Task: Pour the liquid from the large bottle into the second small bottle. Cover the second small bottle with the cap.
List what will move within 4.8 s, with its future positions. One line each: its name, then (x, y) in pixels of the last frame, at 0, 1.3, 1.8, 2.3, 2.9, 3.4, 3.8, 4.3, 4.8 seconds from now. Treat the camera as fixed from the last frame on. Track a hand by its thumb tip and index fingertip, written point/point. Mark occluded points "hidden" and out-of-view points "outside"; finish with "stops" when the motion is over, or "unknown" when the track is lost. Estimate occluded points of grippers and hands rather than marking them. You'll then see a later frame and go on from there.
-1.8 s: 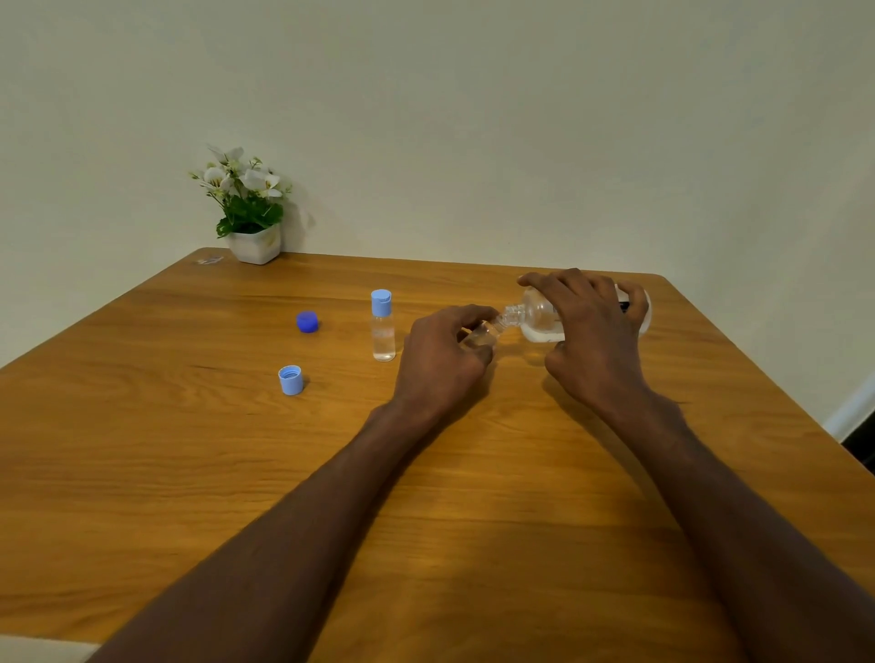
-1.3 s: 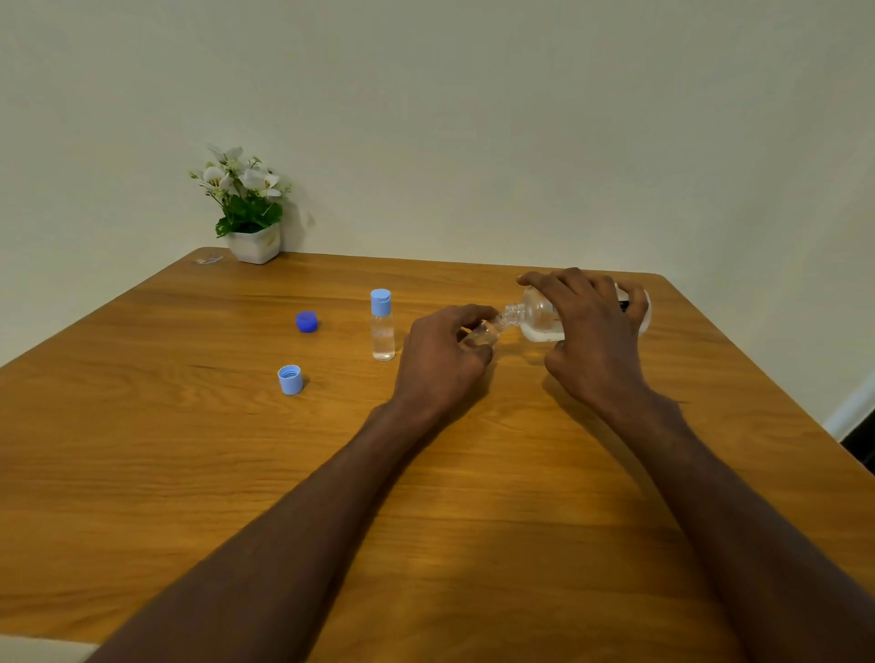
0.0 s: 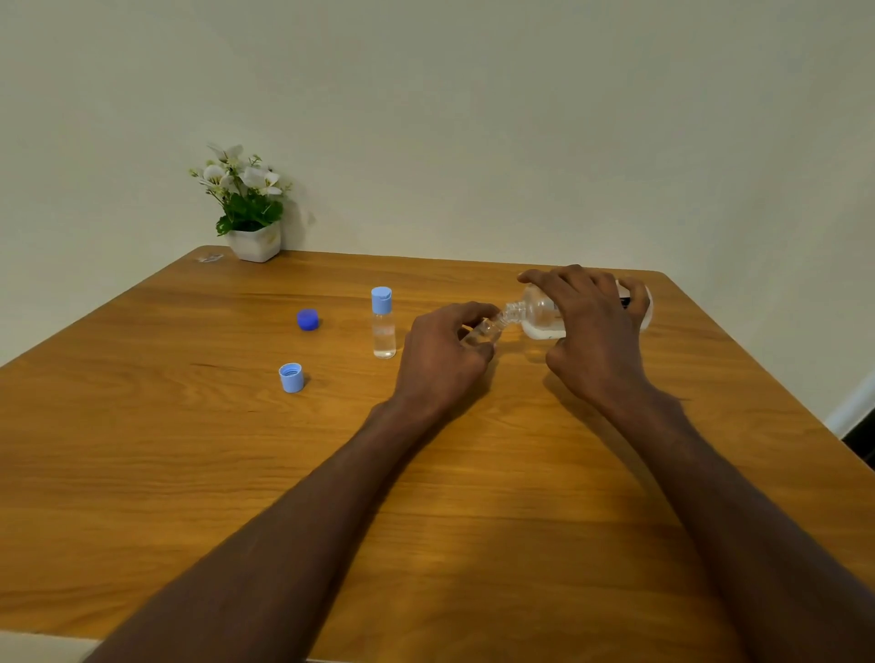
large clear bottle with blue label: (580, 309) (580, 309) (562, 308) stops
small clear bottle: (476, 335) (479, 335) (486, 330) (480, 328) (482, 322) (367, 303) (227, 339) (261, 349) (409, 329)
light blue cap: (291, 377) (291, 377) (291, 377) (291, 377) (291, 377) (291, 377) (291, 377) (318, 339) (468, 269)
left hand: (494, 337)/(496, 303) (496, 337)/(496, 302) (499, 327)/(488, 299) (495, 326)/(481, 295) (500, 321)/(484, 287) (386, 300)/(369, 267) (247, 325)/(228, 300) (278, 340)/(263, 313) (424, 322)/(417, 295)
right hand: (552, 350)/(528, 273) (551, 351)/(528, 272) (530, 339)/(551, 262) (531, 303)/(589, 248) (588, 265)/(605, 253) (522, 284)/(523, 278) (291, 374)/(287, 339) (307, 344)/(305, 315) (461, 262)/(464, 250)

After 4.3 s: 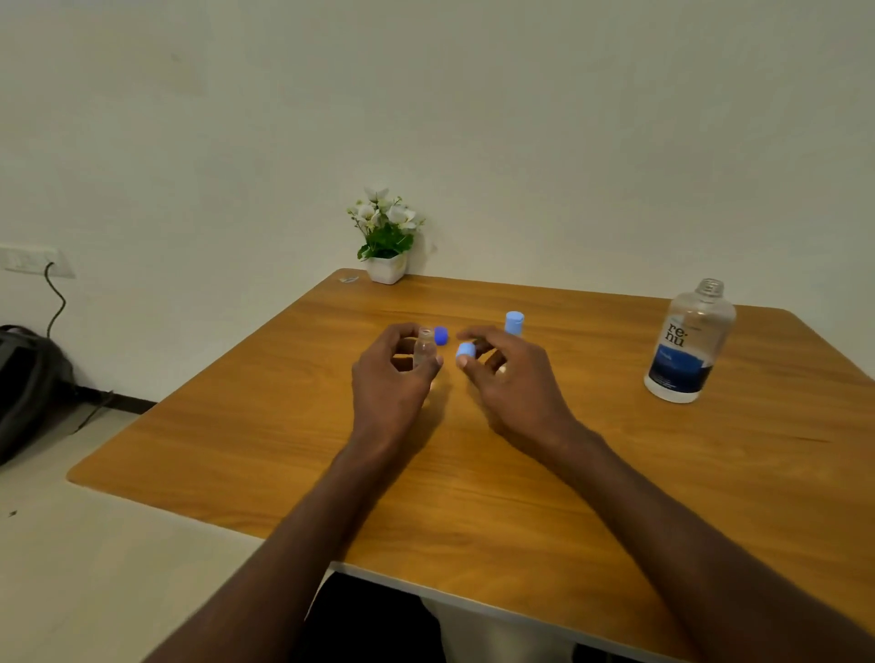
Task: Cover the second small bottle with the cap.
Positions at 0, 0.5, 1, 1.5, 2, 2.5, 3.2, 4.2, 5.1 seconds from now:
small clear bottle: (424, 357) (546, 350) (583, 349) (572, 350) stops
light blue cap: (466, 353) (602, 300) (593, 315) (589, 321) (591, 326) stops
left hand: (438, 351)/(427, 329) (560, 344)/(555, 321) (598, 343)/(588, 319) (583, 345)/(575, 316) (581, 348)/(579, 321) (583, 353)/(578, 323) stops
right hand: (460, 356)/(458, 332) (599, 295)/(599, 284) (600, 310)/(591, 291) (593, 315)/(584, 294) (593, 324)/(584, 305) (588, 328)/(588, 308) (584, 331)/(584, 305) (589, 331)/(580, 314) (585, 331)/(587, 307)

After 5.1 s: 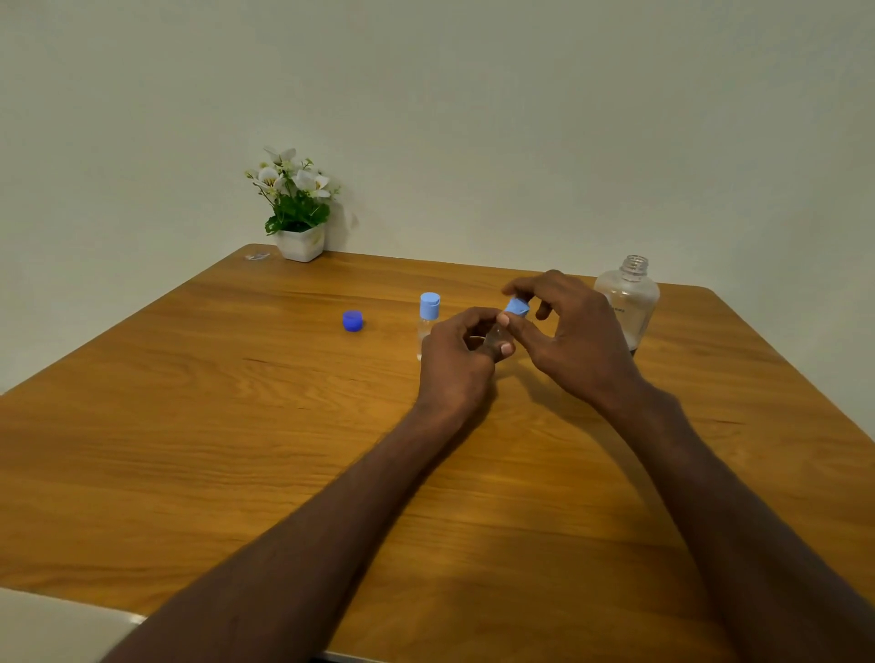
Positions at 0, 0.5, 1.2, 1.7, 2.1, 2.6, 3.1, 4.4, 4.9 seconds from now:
small clear bottle: (494, 340) (492, 340) (493, 340) (493, 341) (492, 341) (493, 342) (495, 342) (500, 357) (505, 356)
left hand: (504, 343)/(501, 310) (507, 342)/(500, 310) (505, 342)/(498, 309) (505, 342)/(497, 311) (504, 343)/(499, 311) (507, 343)/(501, 311) (509, 346)/(506, 312) (506, 363)/(502, 318) (502, 346)/(491, 326)
right hand: (505, 314)/(509, 287) (508, 310)/(507, 291) (506, 309)/(521, 254) (511, 311)/(508, 269) (504, 312)/(512, 268) (504, 313)/(516, 258) (504, 315)/(511, 269) (502, 310)/(527, 341) (493, 309)/(518, 328)

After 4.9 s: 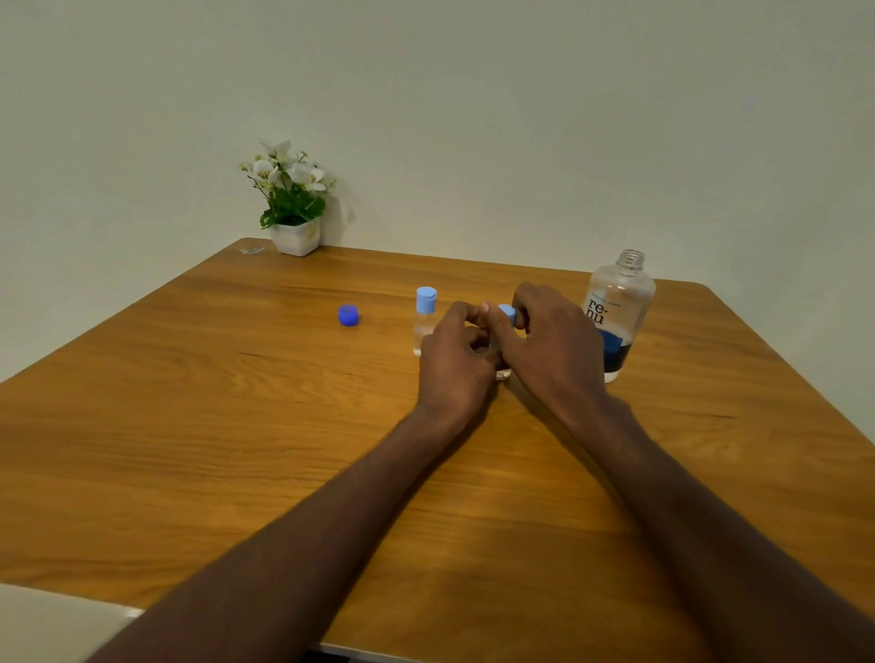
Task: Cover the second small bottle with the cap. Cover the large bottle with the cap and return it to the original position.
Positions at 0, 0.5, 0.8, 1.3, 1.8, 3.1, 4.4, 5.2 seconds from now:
dark blue cap: (349, 314) (349, 314) (349, 314) (349, 314) (349, 314) (423, 254) (650, 245) (636, 255)
left hand: (498, 340)/(487, 320) (482, 350)/(484, 330) (475, 332)/(475, 330) (326, 317)/(329, 334) (320, 340)/(289, 296) (362, 292)/(361, 277) (641, 344)/(603, 291) (636, 342)/(599, 291)
right hand: (489, 303)/(514, 322) (494, 304)/(503, 305) (489, 305)/(516, 276) (448, 328)/(446, 310) (360, 355)/(345, 320) (418, 261)/(429, 220) (651, 245)/(660, 229) (636, 260)/(637, 238)

